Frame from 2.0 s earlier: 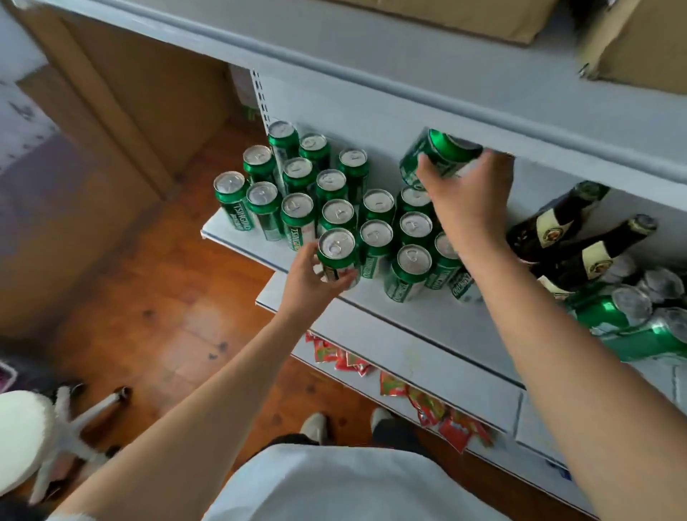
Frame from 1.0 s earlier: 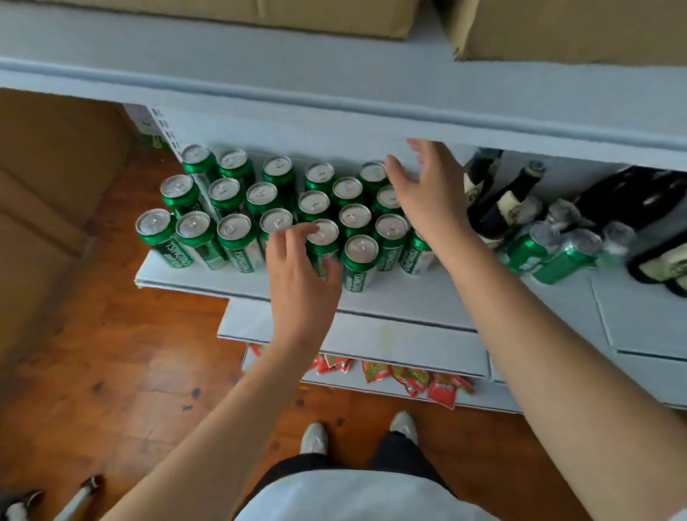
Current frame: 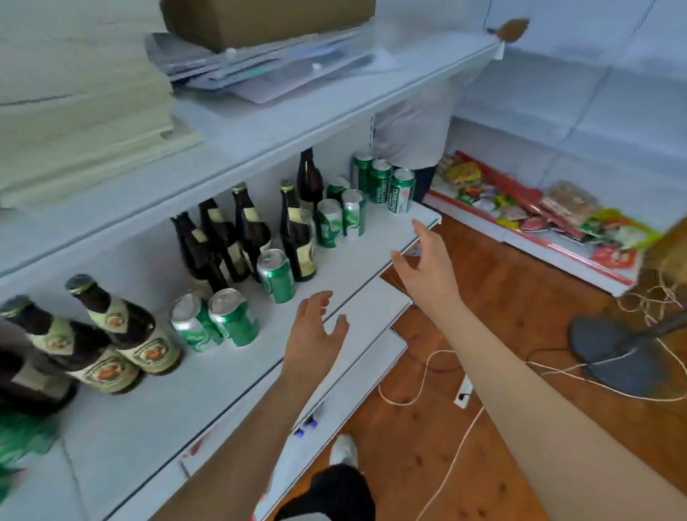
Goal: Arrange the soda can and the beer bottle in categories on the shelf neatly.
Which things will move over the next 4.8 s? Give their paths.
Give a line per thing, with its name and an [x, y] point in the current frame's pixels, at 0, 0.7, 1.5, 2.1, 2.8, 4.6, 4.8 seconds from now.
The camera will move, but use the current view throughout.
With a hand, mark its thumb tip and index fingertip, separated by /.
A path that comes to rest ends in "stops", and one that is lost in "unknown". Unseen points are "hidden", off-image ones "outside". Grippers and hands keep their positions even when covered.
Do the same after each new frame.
green Tsingtao beer can: [400, 191] [399, 189] [386, 225] [386, 212] [376, 231] hidden hidden
green Tsingtao beer can: [379, 180] [379, 180] [383, 184] [400, 211] [392, 222] outside hidden
green Tsingtao beer can: [362, 170] [362, 170] [362, 170] [362, 170] [382, 173] outside outside
left hand: [341, 315]/[331, 292] [391, 225]/[391, 212] [404, 216]/[385, 218] [399, 192]/[393, 207] [389, 212]/[380, 221] unknown
right hand: [394, 250]/[414, 221] [389, 183]/[406, 165] [384, 182]/[382, 173] [399, 184]/[397, 208] [379, 162]/[375, 161] outside unknown

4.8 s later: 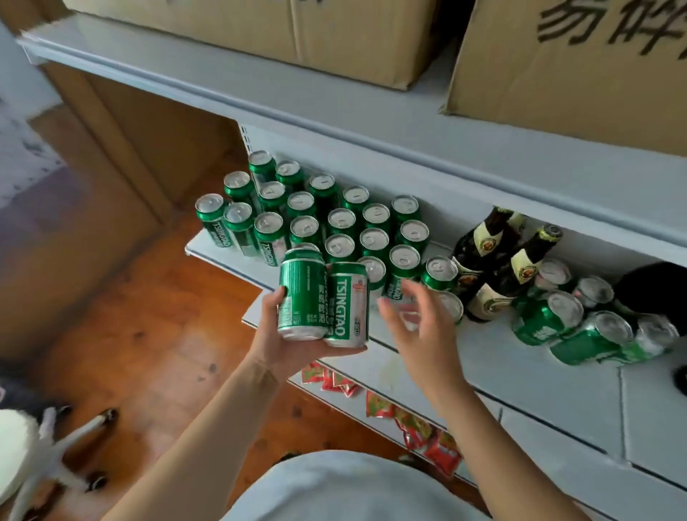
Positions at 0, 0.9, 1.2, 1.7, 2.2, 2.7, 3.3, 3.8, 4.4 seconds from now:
green Tsingtao beer can: [303, 297] [266, 259] [274, 253] stops
green Tsingtao beer can: [347, 304] [392, 301] stops
green Sprite can: [547, 318] [547, 318] [547, 318] [547, 318] [547, 318] [551, 313] [556, 350] [640, 387] outside
green Sprite can: [642, 339] [642, 339] [642, 339] [642, 339] [642, 339] [641, 337] [625, 371] outside outside
left hand: [305, 289]/[347, 291] [282, 279]/[266, 242] [280, 267]/[263, 246] [296, 298]/[286, 298] [521, 374]/[520, 338] [589, 355]/[541, 290] [591, 374]/[558, 334] [676, 422]/[651, 368] outside
right hand: [382, 300]/[395, 283] [367, 304]/[417, 293] [375, 303]/[407, 313] [403, 313]/[404, 333] [588, 376]/[660, 364] [588, 352]/[674, 315] [608, 376]/[642, 355] outside outside

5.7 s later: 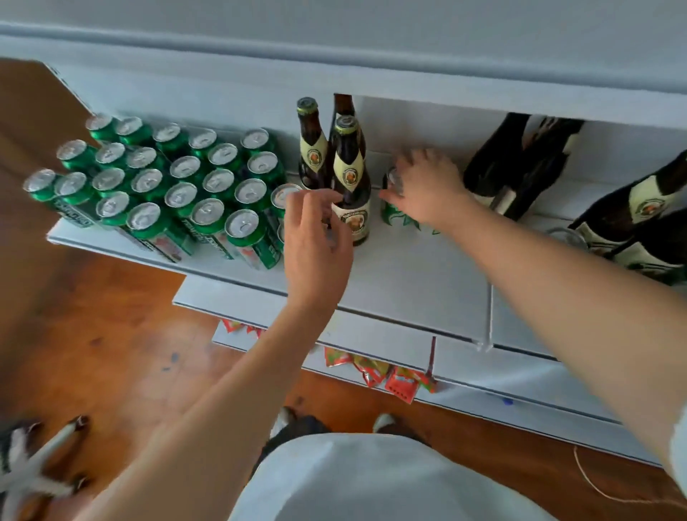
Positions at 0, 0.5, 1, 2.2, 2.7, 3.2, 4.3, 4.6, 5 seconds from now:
green Sprite can: [395, 200] [395, 229] [395, 233] outside outside stops
green Sprite can: [429, 218] [430, 249] [439, 241] outside outside hidden hidden hidden hidden
brown beer bottle: [350, 183] [350, 183] [350, 183] hidden hidden hidden [348, 185] [377, 180] [409, 175]
brown beer bottle: [313, 150] [313, 150] [313, 150] hidden hidden hidden [314, 162] [326, 170] [372, 178]
left hand: [333, 218]/[336, 197] [390, 271]/[376, 238] [422, 250]/[391, 228] outside outside outside [312, 151]/[280, 127] [327, 131]/[311, 131] [375, 137]/[365, 151]
right hand: [381, 191]/[398, 153] [384, 242]/[389, 199] [436, 261]/[445, 214] outside outside outside [322, 165]/[339, 152] [360, 150]/[377, 149] [422, 138]/[426, 146]

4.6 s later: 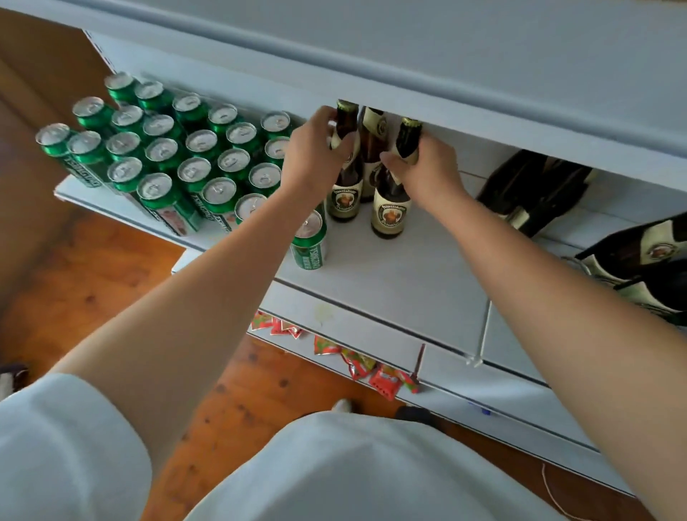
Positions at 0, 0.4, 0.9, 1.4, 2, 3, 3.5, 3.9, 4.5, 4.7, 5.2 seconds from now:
brown beer bottle: [394, 183] [427, 182] [437, 165] stops
brown beer bottle: [345, 167] [390, 182] [414, 168] stops
brown beer bottle: [625, 258] [625, 258] [625, 258] [622, 257] [625, 224] [399, 210] [397, 209] [397, 209] hidden hidden hidden
brown beer bottle: hidden hidden hidden [680, 281] outside [462, 217] stops
left hand: [351, 128]/[336, 124] [399, 140]/[387, 152] [471, 196]/[477, 182] outside/[661, 208] [652, 205]/[644, 194] [423, 175]/[410, 165] [409, 181]/[384, 141] outside outside outside outside
right hand: [382, 151]/[399, 152] [446, 148]/[449, 157] outside outside outside [457, 181]/[488, 198] [489, 197]/[515, 181] outside outside outside outside

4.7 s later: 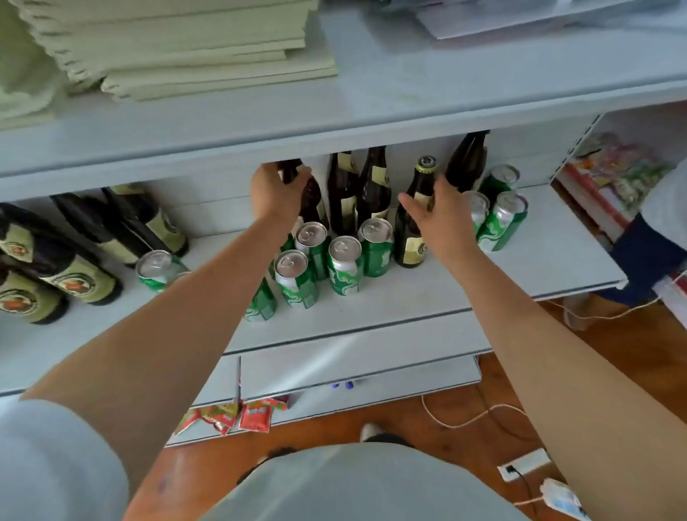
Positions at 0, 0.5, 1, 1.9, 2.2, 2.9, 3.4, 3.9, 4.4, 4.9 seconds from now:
brown beer bottle: [304, 196] [192, 199] outside outside outside stops
brown beer bottle: [414, 215] [292, 244] [47, 271] [59, 270] [75, 253] [75, 240] stops
brown beer bottle: [342, 193] [342, 193] [342, 193] [342, 193] [342, 193] [342, 193] [340, 171] [271, 170] outside outside
brown beer bottle: [374, 186] [374, 186] [374, 186] [374, 186] [374, 186] [374, 186] [373, 173] [341, 170] [150, 206] outside
left hand: [306, 166]/[297, 167] [161, 168]/[155, 179] outside outside outside [238, 221]/[223, 194] [358, 163]/[337, 159] [275, 147]/[257, 145] [4, 248]/outside outside
right hand: [401, 194]/[419, 194] [293, 251]/[293, 215] [90, 297]/[35, 270] [24, 256]/[59, 238] [37, 242]/[80, 221] [334, 179]/[364, 174] [353, 196]/[379, 172] [330, 196]/[341, 165] [166, 235]/[132, 176] [15, 332]/outside

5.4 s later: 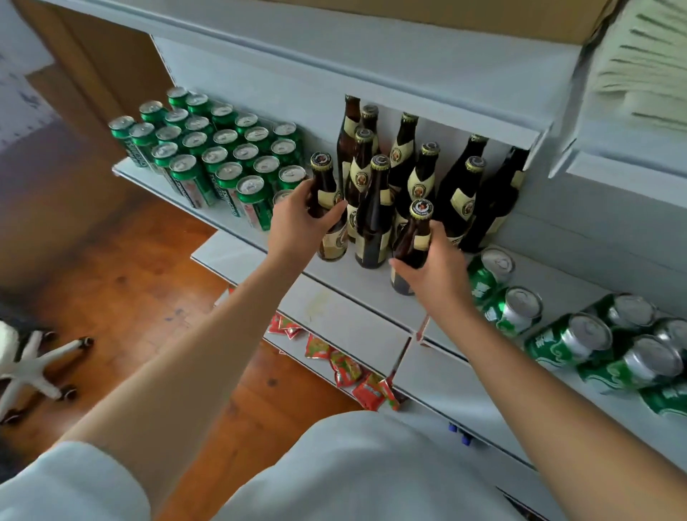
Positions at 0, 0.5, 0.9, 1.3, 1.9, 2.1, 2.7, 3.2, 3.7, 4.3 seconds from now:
brown beer bottle: [327, 209] [327, 175] [327, 158] stops
brown beer bottle: [411, 247] [406, 229] [405, 226] [416, 223] [416, 223] [416, 223] [416, 223] [416, 223] [416, 223] hidden
brown beer bottle: outside outside outside outside outside outside outside outside [437, 273] [315, 202]
left hand: [345, 201]/[328, 194] [339, 161]/[324, 157] [341, 152]/[317, 141] [382, 231]/[389, 223] outside outside outside outside [435, 318]/[399, 290] [324, 246]/[316, 241]
right hand: [391, 259]/[418, 231] [387, 238]/[428, 225] [386, 237]/[424, 232] [478, 232]/[486, 224] outside outside outside outside [440, 261]/[460, 274] [299, 185]/[326, 188]

